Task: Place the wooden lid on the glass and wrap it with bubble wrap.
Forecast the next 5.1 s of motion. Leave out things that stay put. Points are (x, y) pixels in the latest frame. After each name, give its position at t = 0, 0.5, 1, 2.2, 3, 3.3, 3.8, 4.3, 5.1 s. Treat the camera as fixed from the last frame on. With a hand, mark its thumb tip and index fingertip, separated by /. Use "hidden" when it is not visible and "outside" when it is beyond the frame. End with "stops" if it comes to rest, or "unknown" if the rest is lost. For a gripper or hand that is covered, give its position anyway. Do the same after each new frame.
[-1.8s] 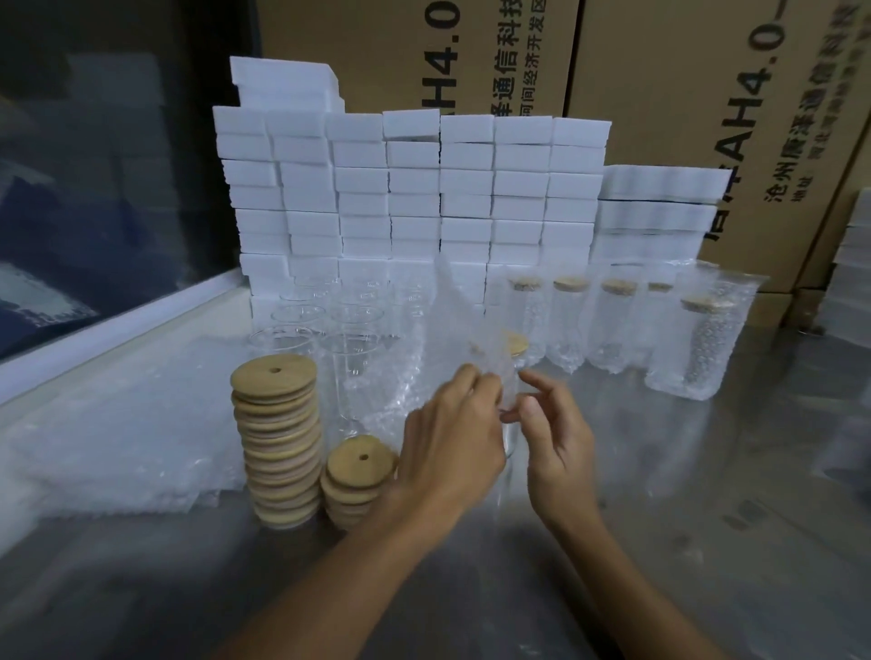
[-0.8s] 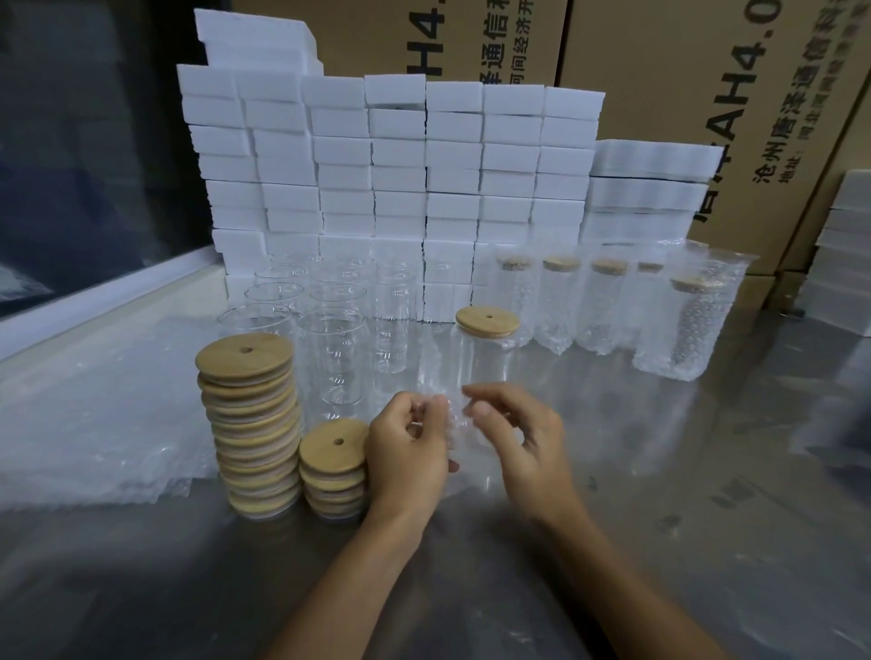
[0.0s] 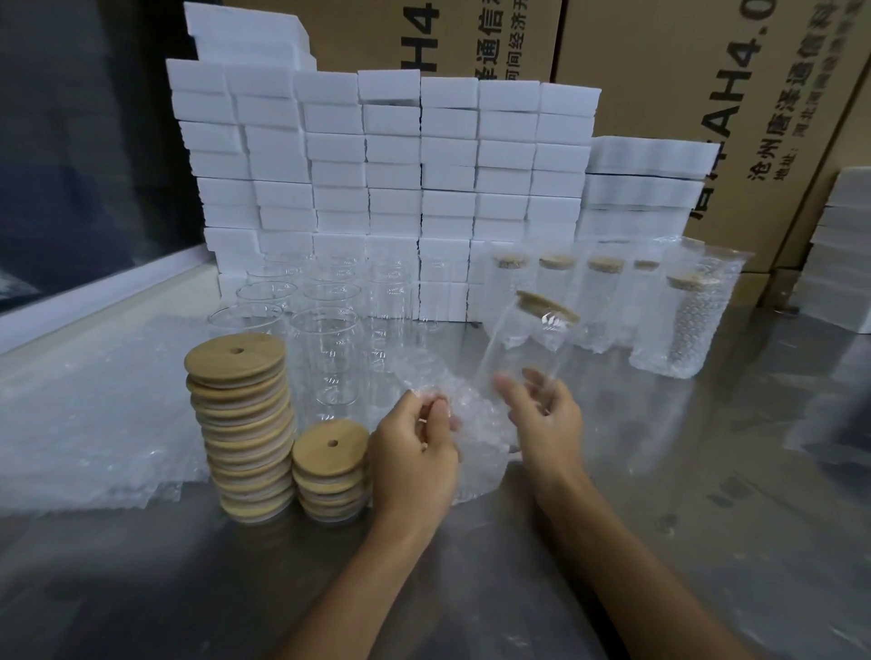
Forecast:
glass jar with wooden lid: (525, 354) (536, 341) (546, 329) (518, 354) (480, 368) (459, 394) (446, 392) (436, 394) (521, 421)
bubble wrap bag: (460, 415) (469, 441) (469, 439) (436, 382) (428, 379) (430, 369) (405, 374) (427, 388) (522, 418)
left hand: (437, 399)/(453, 407) (441, 397)/(435, 406) (436, 413)/(444, 412) (456, 430)/(423, 342) (430, 433)/(404, 346) (444, 430)/(411, 337) (442, 440)/(435, 337) (459, 466)/(496, 377) (541, 480)/(488, 361)
right hand: (490, 378)/(515, 370) (599, 298)/(485, 335) (611, 289)/(483, 324) (496, 362)/(474, 349) (549, 375)/(479, 357) (480, 438)/(448, 385) (460, 431)/(472, 376) (465, 433)/(506, 381) (570, 368)/(562, 395)

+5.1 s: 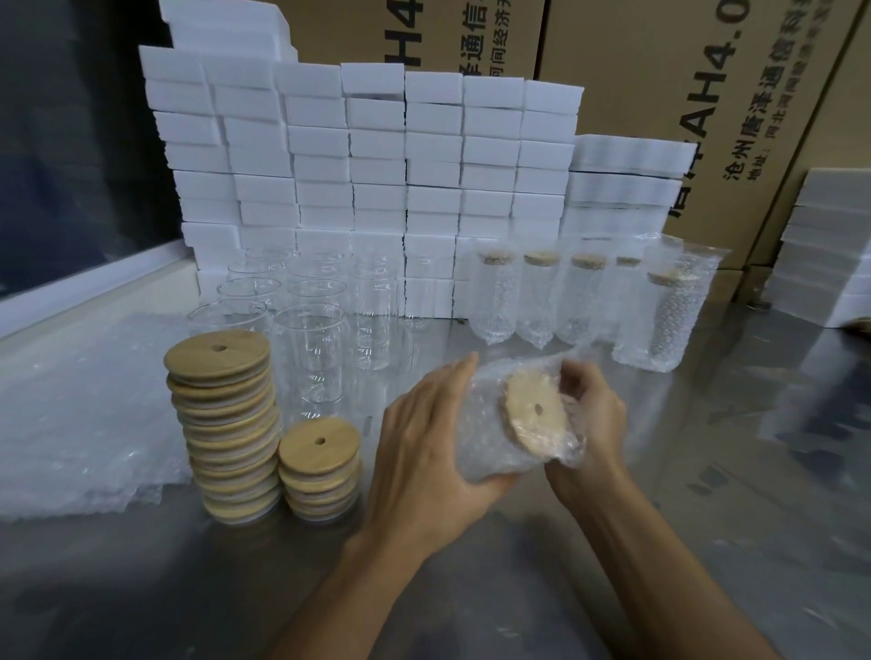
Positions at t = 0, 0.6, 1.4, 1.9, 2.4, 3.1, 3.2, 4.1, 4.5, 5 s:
glass jar with wooden lid: (510, 415) (446, 421) (445, 403) (448, 394) (523, 375) (600, 321) (596, 320) (604, 311) stops
bubble wrap bag: (510, 412) (446, 414) (445, 383) (448, 380) (525, 361) (608, 303) (603, 305) (608, 300) stops
left hand: (529, 473)/(476, 357) (482, 392)/(442, 363) (496, 395)/(431, 352) (496, 412)/(416, 354) (495, 464)/(461, 412) (501, 468)/(485, 436) (499, 470)/(485, 435) (498, 468)/(480, 454) (499, 475)/(481, 463) (501, 466)/(478, 460)
right hand: (557, 362)/(550, 389) (476, 372)/(456, 393) (497, 365)/(501, 408) (428, 448)/(425, 389) (483, 413)/(523, 372) (564, 339)/(633, 328) (561, 340)/(624, 328) (581, 333)/(626, 330) (595, 339)/(626, 338) (565, 355)/(566, 369)

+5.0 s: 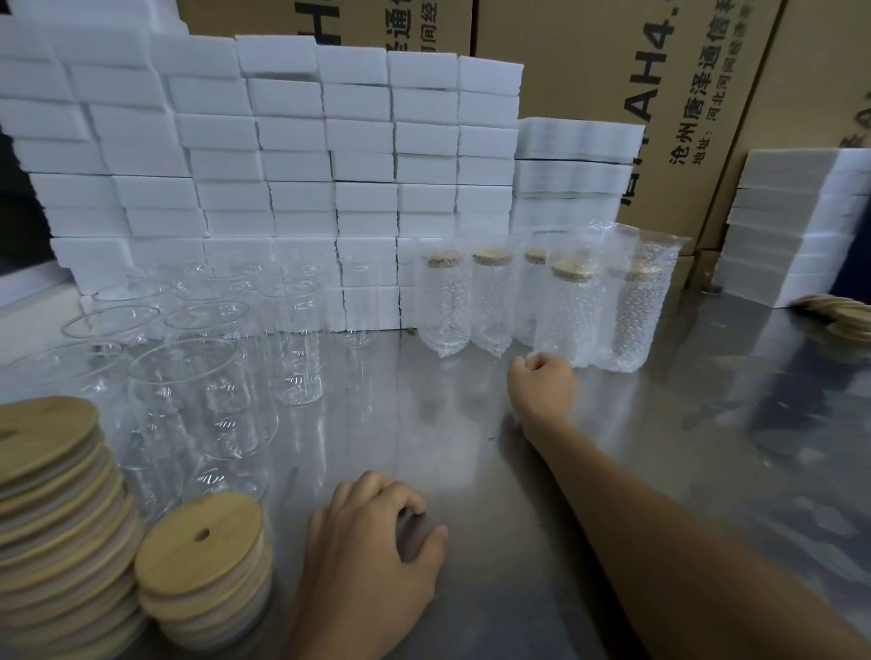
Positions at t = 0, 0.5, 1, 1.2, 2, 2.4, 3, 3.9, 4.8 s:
clear drinking glass: (357, 301) (357, 301) (357, 301) (357, 301) (362, 307) (373, 345) (370, 407) (365, 421) (362, 444)
round wooden lid: (200, 540) (200, 540) (200, 540) (200, 540) (200, 540) (200, 540) (170, 553) hidden (454, 410)
left hand: (456, 521)/(428, 516) (397, 469)/(374, 440) (384, 466)/(377, 467) (401, 474)/(395, 484) (417, 500)/(399, 463) (420, 494)/(408, 483) (339, 471)/(326, 463) (327, 490)/(362, 423) (425, 489)/(328, 421)
right hand: (525, 365)/(527, 381) (357, 412)/(372, 410) (344, 347)/(385, 332) (353, 332)/(395, 317) (339, 329)/(383, 305) (351, 363)/(394, 337) (347, 476)/(396, 410) (400, 452)/(396, 426) (474, 384)/(450, 395)

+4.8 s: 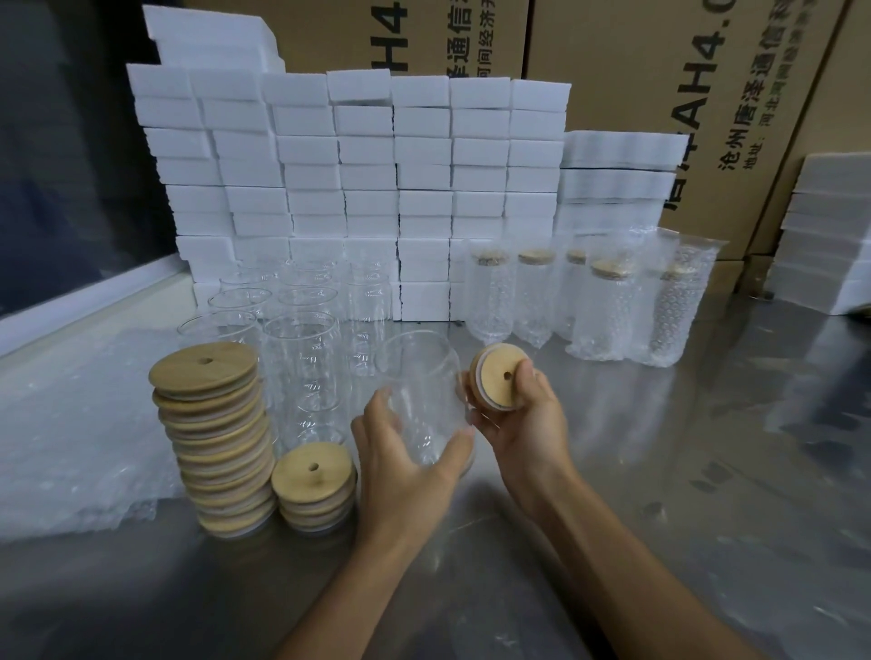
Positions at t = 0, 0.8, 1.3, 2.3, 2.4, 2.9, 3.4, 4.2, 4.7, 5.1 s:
clear drinking glass: (426, 397) (462, 414) (448, 413) (476, 424) (466, 417) (466, 437) (458, 402) (454, 411) (459, 391) (459, 391)
round wooden lid: (499, 377) (495, 360) (471, 358) (506, 369) (495, 366) (486, 364) (464, 341) (463, 340) (470, 318) (470, 318)
bubble wrap bag: hidden hidden hidden hidden hidden hidden hidden (106, 451) (87, 434) (155, 274)
left hand: (475, 433)/(400, 379) (487, 467)/(429, 371) (489, 456)/(421, 362) (525, 471)/(473, 374) (498, 456)/(451, 355) (526, 475)/(465, 386) (460, 418)/(428, 346) (160, 401)/(134, 411) (148, 407)/(125, 430) (140, 241)/(145, 270)
right hand: (517, 358)/(496, 365) (500, 355)/(485, 347) (487, 359)/(470, 351) (503, 352)/(482, 336) (487, 352)/(476, 336) (452, 395)/(456, 343) (425, 435)/(455, 376) (423, 438)/(453, 385) (452, 414)/(486, 377) (488, 383)/(507, 361)

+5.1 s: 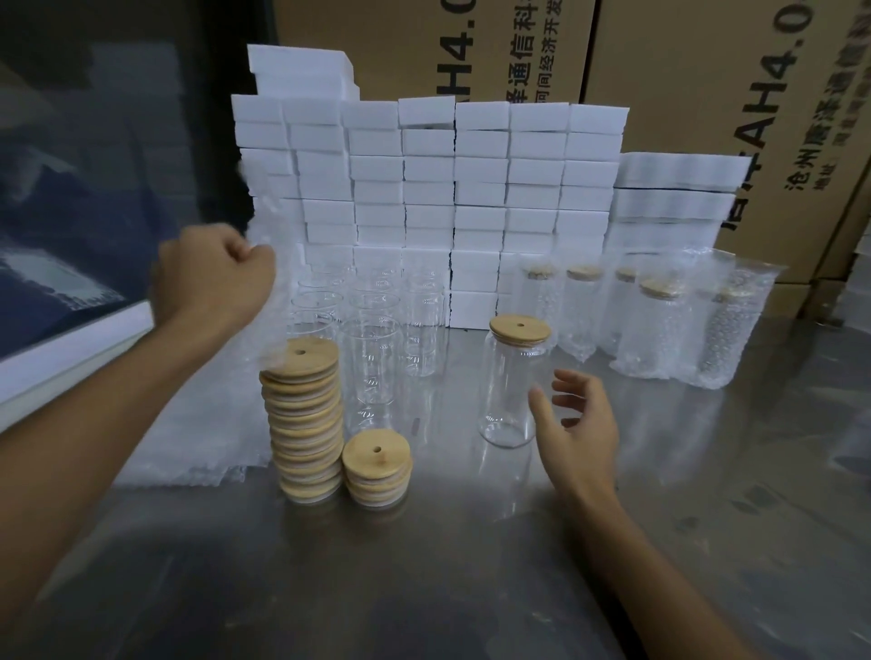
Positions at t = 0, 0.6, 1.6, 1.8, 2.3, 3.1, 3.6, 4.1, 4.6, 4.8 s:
clear drinking glass: (512, 386) (512, 386) (512, 386) (512, 386) (512, 386) (514, 379) (542, 348) (557, 361) (528, 379) (535, 377)
round wooden lid: (520, 329) (520, 329) (520, 329) (520, 329) (520, 329) (515, 325) (585, 284) (624, 338) (576, 359) (586, 355)
bubble wrap bag: (265, 279) (509, 322) (510, 390) (487, 391) (490, 409) (487, 404) (431, 391) (448, 373) (462, 379) (464, 379)
left hand: (256, 251)/(258, 275) (489, 362)/(491, 366) (509, 351)/(533, 369) (487, 361)/(502, 371) (483, 348)/(490, 367) (462, 391)/(481, 370) (492, 405)/(483, 388) (477, 433)/(473, 365) (481, 419)/(454, 362) (479, 429)/(454, 361)
right hand: (535, 389)/(553, 371) (523, 375)/(526, 379) (530, 405)/(520, 389) (511, 394)/(503, 382) (544, 368)/(538, 412) (482, 412)/(526, 367) (532, 360)/(512, 347) (525, 372)/(534, 363) (479, 431)/(509, 379) (496, 432)/(518, 366)

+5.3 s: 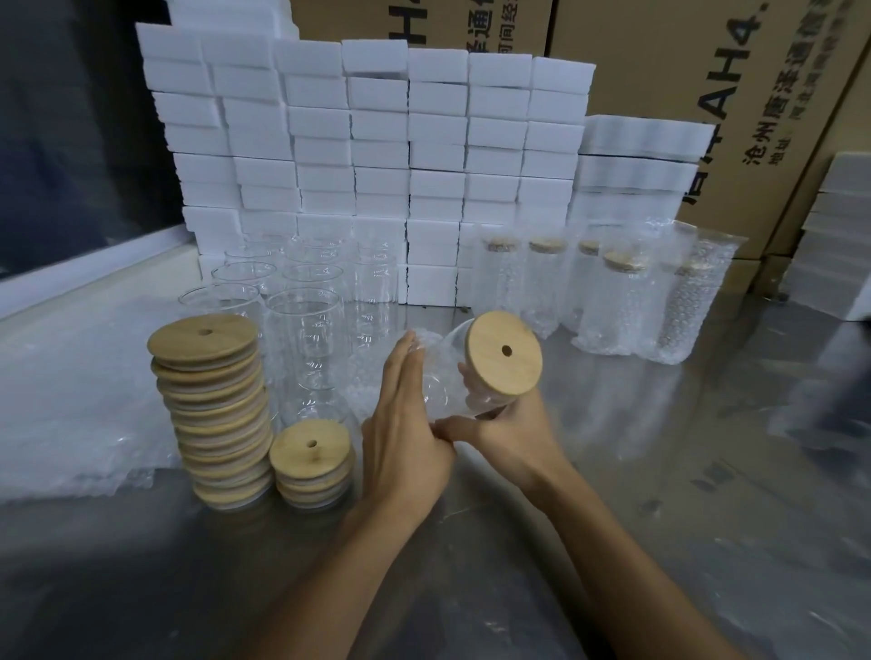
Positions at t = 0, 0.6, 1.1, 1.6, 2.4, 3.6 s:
clear drinking glass: (467, 372) (438, 379) (438, 376) (476, 382) (435, 403) (439, 382)
round wooden lid: (504, 352) (464, 388) (492, 401) (494, 406) (416, 324) (441, 329)
bubble wrap bag: (395, 367) (384, 361) (419, 362) (470, 361) (438, 398) (440, 361)
left hand: (429, 429)/(419, 341) (432, 413)/(414, 329) (459, 442)/(494, 362) (482, 412)/(496, 356) (467, 355)/(420, 333) (486, 383)/(400, 324)
right hand: (432, 428)/(448, 360) (442, 396)/(440, 374) (462, 402)/(477, 402) (527, 362)/(499, 388) (462, 361)/(427, 361) (417, 442)/(422, 385)

